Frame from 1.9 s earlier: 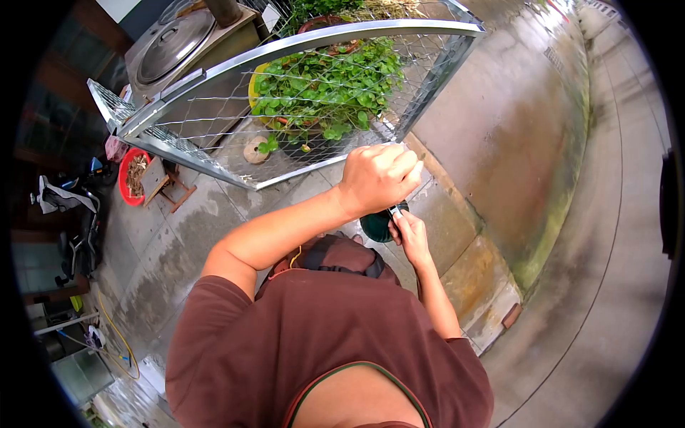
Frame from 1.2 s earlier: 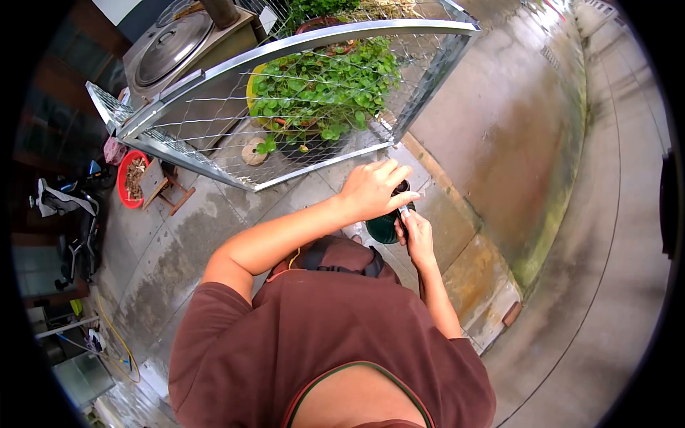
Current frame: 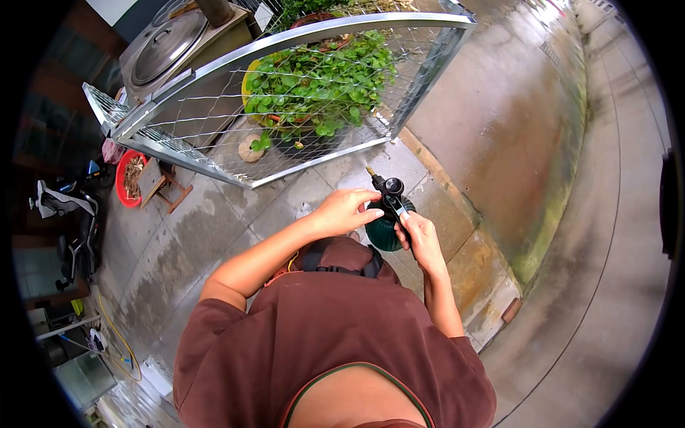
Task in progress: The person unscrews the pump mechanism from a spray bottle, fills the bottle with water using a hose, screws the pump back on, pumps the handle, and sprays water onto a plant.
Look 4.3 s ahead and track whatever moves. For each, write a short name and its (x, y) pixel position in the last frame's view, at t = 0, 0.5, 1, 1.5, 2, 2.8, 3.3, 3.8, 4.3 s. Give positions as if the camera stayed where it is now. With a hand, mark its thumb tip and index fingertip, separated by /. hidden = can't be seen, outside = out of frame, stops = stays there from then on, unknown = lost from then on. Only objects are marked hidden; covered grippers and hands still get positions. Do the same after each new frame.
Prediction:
green pump spray bottle: (389, 223) (389, 233) (398, 261) (366, 297) (363, 296) (418, 295) (394, 296) (405, 295) (416, 310)
left hand: (378, 215)/(378, 198) (377, 227)/(376, 208) (361, 260)/(366, 239) (349, 295)/(353, 269) (346, 293)/(349, 268) (401, 299)/(403, 274) (374, 295)/(372, 274) (389, 299)/(387, 270) (446, 306)/(453, 274)
right hand: (404, 213)/(399, 231) (401, 224)/(398, 240) (420, 251)/(409, 264) (389, 299)/(377, 310) (383, 297)/(374, 309) (443, 291)/(430, 303) (416, 296)/(407, 309) (436, 289)/(421, 301) (442, 295)/(428, 306)

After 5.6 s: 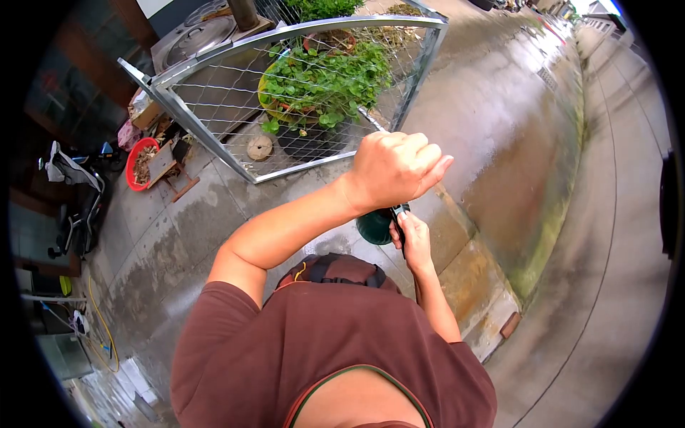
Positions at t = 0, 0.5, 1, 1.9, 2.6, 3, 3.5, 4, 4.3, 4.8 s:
green pump spray bottle: (379, 224) (378, 222) (379, 223) (412, 216) (454, 209) (442, 215) (452, 142) (455, 82) (462, 57) (472, 42)
left hand: (446, 161)/(420, 164) (439, 162)/(417, 165) (423, 180)/(405, 180) (452, 162)/(436, 167) (499, 159)/(483, 165) (478, 168)/(465, 171) (483, 99)/(464, 65) (420, 82)/(435, 91) (436, 68)/(429, 67) (456, 56)/(443, 52)
right hand: (401, 213)/(394, 230) (401, 211)/(392, 227) (404, 207)/(396, 223) (424, 208)/(416, 223) (450, 205)/(443, 220) (452, 202)/(445, 216) (474, 138)/(465, 151) (488, 52)/(480, 65) (489, 23)/(478, 32) (495, 6)/(480, 14)

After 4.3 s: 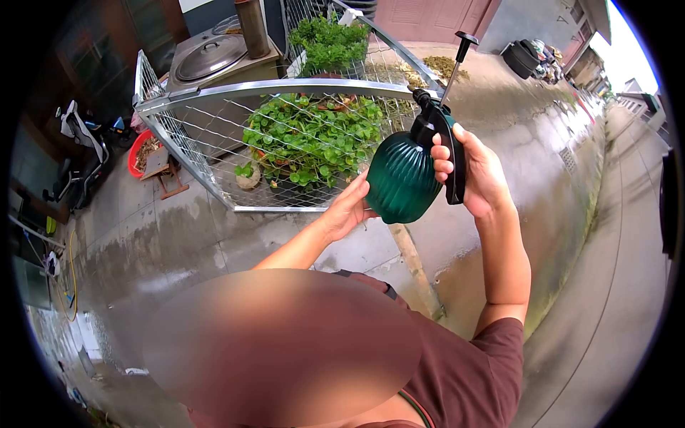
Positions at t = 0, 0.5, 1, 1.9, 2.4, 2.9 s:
green pump spray bottle: (408, 169) (431, 148) (423, 130) (400, 154) (400, 165) (398, 166)
left hand: (367, 181)/(378, 167) (399, 168)/(399, 151) (393, 148)/(393, 138) (394, 88)/(408, 90) (396, 92)/(406, 95) (391, 92)/(400, 96)
right hand: (460, 124)/(437, 137) (482, 93)/(454, 104) (462, 90)/(440, 101) (437, 130)/(418, 141) unknown

